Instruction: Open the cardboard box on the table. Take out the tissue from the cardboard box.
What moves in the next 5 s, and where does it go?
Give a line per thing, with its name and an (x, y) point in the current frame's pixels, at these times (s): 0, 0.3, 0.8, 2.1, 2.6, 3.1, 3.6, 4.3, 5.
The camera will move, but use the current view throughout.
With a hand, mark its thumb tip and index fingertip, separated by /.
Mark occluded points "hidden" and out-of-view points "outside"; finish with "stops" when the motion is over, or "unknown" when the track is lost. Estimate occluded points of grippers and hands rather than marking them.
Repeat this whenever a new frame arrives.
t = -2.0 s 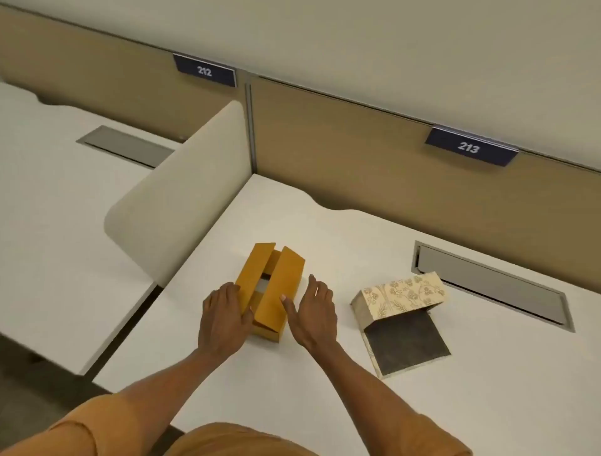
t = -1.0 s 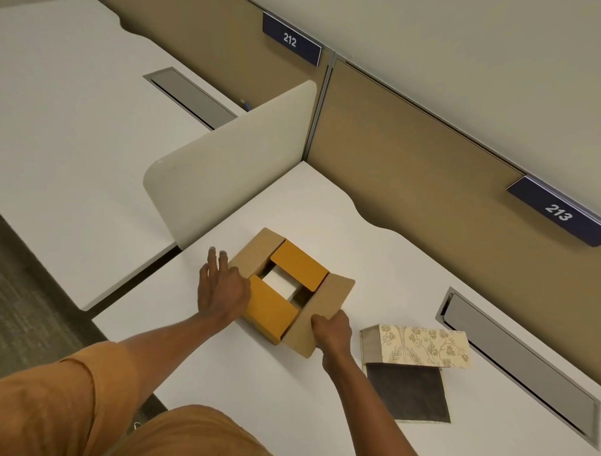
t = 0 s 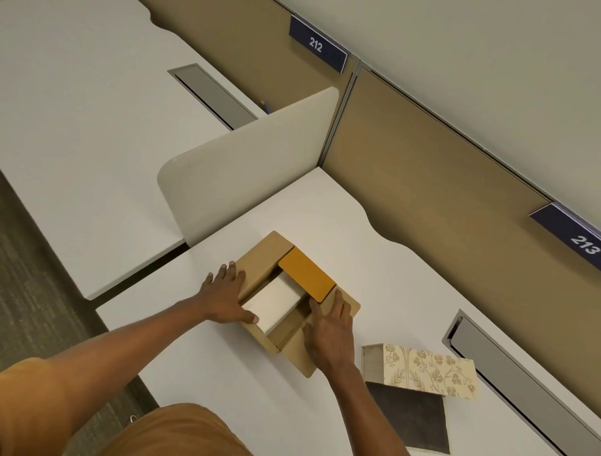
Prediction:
yellow-brown cardboard box: (289, 306) (285, 307) (283, 306) (292, 301) (293, 300) (293, 301) (292, 300) (275, 299) (285, 297)
stack of white tissues: (275, 302) (275, 302) (275, 302) (283, 289) (284, 289) (284, 290) (282, 290) (305, 290) (407, 380)
left hand: (256, 316)/(241, 266) (251, 332)/(242, 271) (250, 332)/(242, 272) (250, 331)/(244, 273) (250, 331)/(244, 273) (249, 332)/(244, 274) (250, 332)/(244, 274) (240, 324)/(244, 279) (371, 422)/(368, 332)
right hand: (309, 319)/(313, 296) (315, 300)/(333, 272) (316, 265)/(333, 258) (276, 284)/(301, 300) (277, 285)/(300, 301) (275, 285)/(296, 303) (278, 278)/(284, 296) (308, 281)/(309, 283) (412, 374)/(395, 349)

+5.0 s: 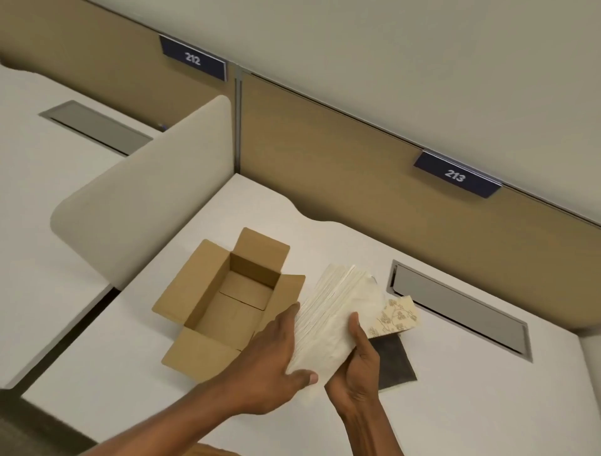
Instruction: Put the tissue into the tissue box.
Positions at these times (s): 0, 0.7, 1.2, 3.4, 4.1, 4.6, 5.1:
stack of white tissues: (333, 322) (332, 358) (322, 368) (393, 390) (389, 362) (390, 357) (390, 357)
cream floral tissue box: (394, 331) (394, 331) (394, 331) (361, 322) (362, 322) (367, 327) (367, 326)
left hand: (324, 372)/(304, 300) (388, 305)/(334, 258) (361, 263)/(341, 262) (372, 360)/(361, 337) (369, 334)/(362, 302) (371, 341)/(366, 309) (371, 341)/(367, 311)
right hand: (345, 318)/(331, 305) (354, 324)/(346, 309) (342, 330)/(340, 319) (402, 372)/(392, 372) (396, 361)/(393, 358) (391, 354)/(392, 353) (390, 354)/(391, 355)

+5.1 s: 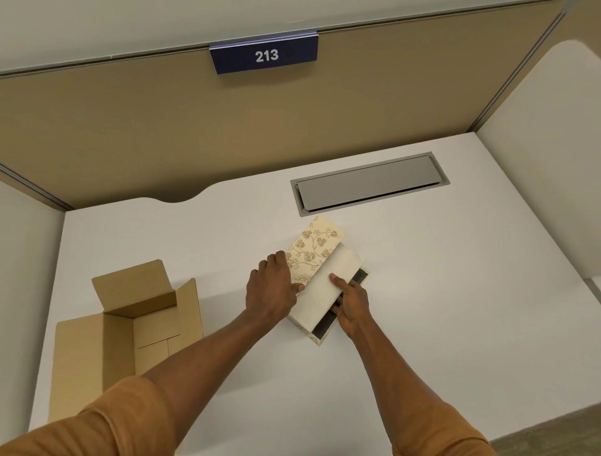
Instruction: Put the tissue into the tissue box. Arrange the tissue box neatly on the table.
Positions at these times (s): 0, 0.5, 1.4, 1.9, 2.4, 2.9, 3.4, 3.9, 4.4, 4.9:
stack of white tissues: (324, 287) (323, 293) hidden hidden (322, 271) (329, 283) (332, 286) (317, 273) (308, 237) (305, 222)
cream floral tissue box: (313, 254) (318, 256) (321, 274) (320, 275) (323, 276) (329, 283) (329, 284) (314, 274) (306, 240) (303, 225)
left hand: (301, 284)/(282, 260) (307, 292)/(288, 262) (311, 321)/(312, 276) (311, 319)/(312, 275) (315, 335)/(317, 290) (318, 353)/(324, 313) (313, 367)/(323, 324) (280, 312)/(306, 282) (277, 263)/(296, 242) (279, 248)/(294, 228)
right hand: (328, 279)/(331, 277) (326, 276)/(332, 275) (338, 290)/(342, 281) (340, 295)/(346, 295) (351, 311)/(347, 298) (359, 313)/(356, 301) (368, 295)/(382, 281) (350, 291)/(351, 265) (331, 267)/(344, 233) (327, 254)/(339, 219)

